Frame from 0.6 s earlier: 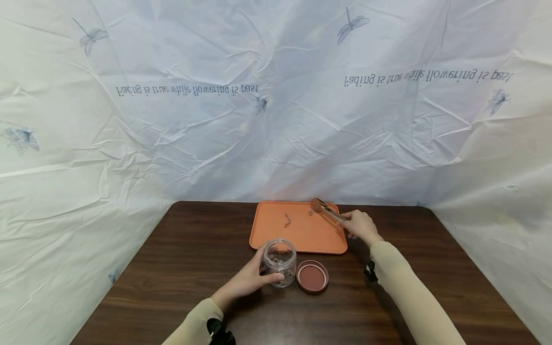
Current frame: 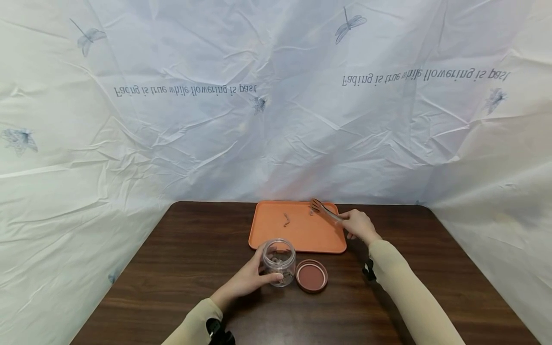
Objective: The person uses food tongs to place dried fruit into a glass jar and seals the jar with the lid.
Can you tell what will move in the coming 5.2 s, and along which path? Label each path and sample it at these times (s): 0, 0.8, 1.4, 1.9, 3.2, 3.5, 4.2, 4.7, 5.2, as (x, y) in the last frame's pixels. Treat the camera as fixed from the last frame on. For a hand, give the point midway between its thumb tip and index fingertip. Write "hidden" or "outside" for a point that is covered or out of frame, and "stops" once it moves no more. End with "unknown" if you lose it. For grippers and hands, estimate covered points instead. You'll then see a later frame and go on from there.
metal food tongs: (332, 213) (333, 206) (330, 215) (331, 217) (334, 192) (334, 188) (332, 181) (331, 191) (338, 214)
thin dried fruit strip: (310, 212) (307, 211) (307, 211) (306, 209) hidden (306, 172) (295, 161) (289, 173) (289, 199)
right hand: (340, 221) (343, 214) (343, 223) (343, 226) (346, 202) (347, 198) (347, 195) (350, 207) (357, 226)

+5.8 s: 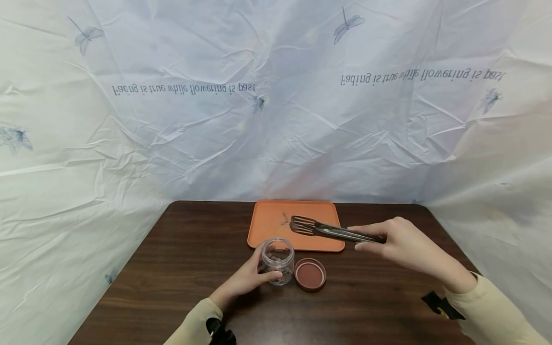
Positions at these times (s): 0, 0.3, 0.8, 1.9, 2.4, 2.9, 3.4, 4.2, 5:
metal food tongs: (336, 232) (328, 239) (319, 242) (316, 193) (311, 197) (305, 210) (304, 219) (304, 225) (303, 226)
thin dried fruit strip: (285, 222) (280, 237) (274, 244) hidden hidden hidden hidden hidden hidden
right hand: (354, 242) (346, 247) (337, 248) (329, 202) (322, 205) (317, 218) (316, 227) (316, 233) (313, 234)

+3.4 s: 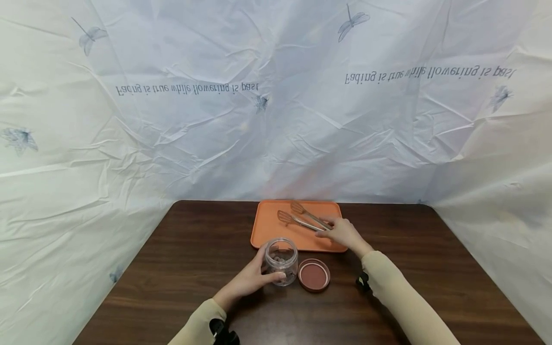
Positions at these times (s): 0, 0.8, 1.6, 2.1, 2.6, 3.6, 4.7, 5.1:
metal food tongs: (308, 219) (308, 225) (307, 227) (307, 226) (311, 200) (326, 159) (329, 199) (327, 215)
thin dried fruit strip: (288, 220) (288, 220) (279, 222) (280, 221) (280, 190) (282, 144) (276, 200) (277, 220)
right hand: (320, 227) (319, 233) (317, 235) (317, 234) (322, 210) (340, 170) (348, 207) (344, 221)

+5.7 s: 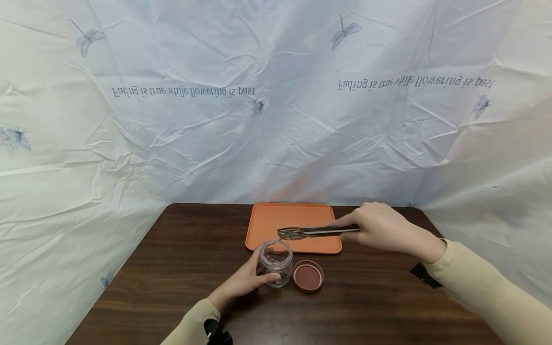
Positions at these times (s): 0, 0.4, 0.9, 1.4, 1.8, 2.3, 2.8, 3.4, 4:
metal food tongs: (319, 231) (313, 238) (305, 240) (301, 242) (304, 241) (304, 240) (312, 224) (326, 193) (332, 196)
thin dried fruit strip: (275, 241) (271, 249) (272, 250) (273, 251) (274, 252) (275, 255) stops
right hand: (335, 237) (330, 243) (320, 244) (317, 246) (319, 246) (320, 243) (328, 230) (339, 201) (345, 205)

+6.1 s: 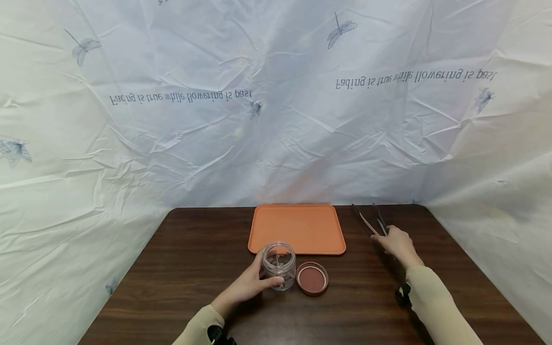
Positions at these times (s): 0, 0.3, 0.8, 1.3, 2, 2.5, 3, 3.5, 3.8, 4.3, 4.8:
metal food tongs: (375, 225) (371, 229) (371, 235) (368, 231) stops
clear glass jar: (279, 266) (279, 266) (279, 266) (279, 266) (279, 266) (279, 266) (279, 266) (279, 266) (279, 267) (282, 268) (298, 271)
reddish-brown jar lid: (312, 279) (312, 279) (312, 279) (312, 279) (312, 279) (312, 279) (311, 279) (311, 278) (312, 268) (320, 246) (326, 244)
right hand: (386, 233) (384, 237) (379, 240) (381, 226) (336, 242) (319, 267) (313, 280) (311, 280) (313, 269) (322, 247) (327, 247)

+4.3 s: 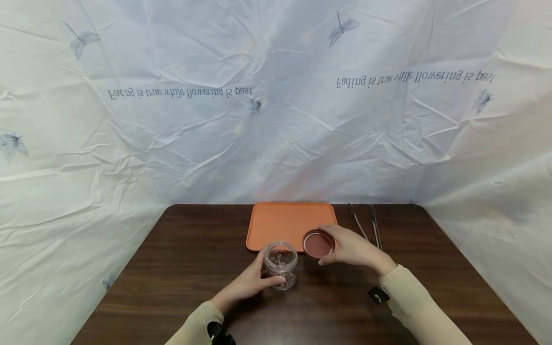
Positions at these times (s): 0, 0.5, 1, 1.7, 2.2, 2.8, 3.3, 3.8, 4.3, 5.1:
clear glass jar: (280, 265) (296, 269) (298, 271) stops
reddish-brown jar lid: (318, 244) (324, 243) (327, 242) (312, 249) (305, 238) (307, 230) (306, 229) (307, 229) (320, 225) (329, 245)
left hand: (279, 260) (296, 265) (299, 266) stops
right hand: (320, 245) (325, 245) (329, 243) (309, 249) (301, 236) (327, 226) (309, 230) (308, 228) (320, 224) (332, 246)

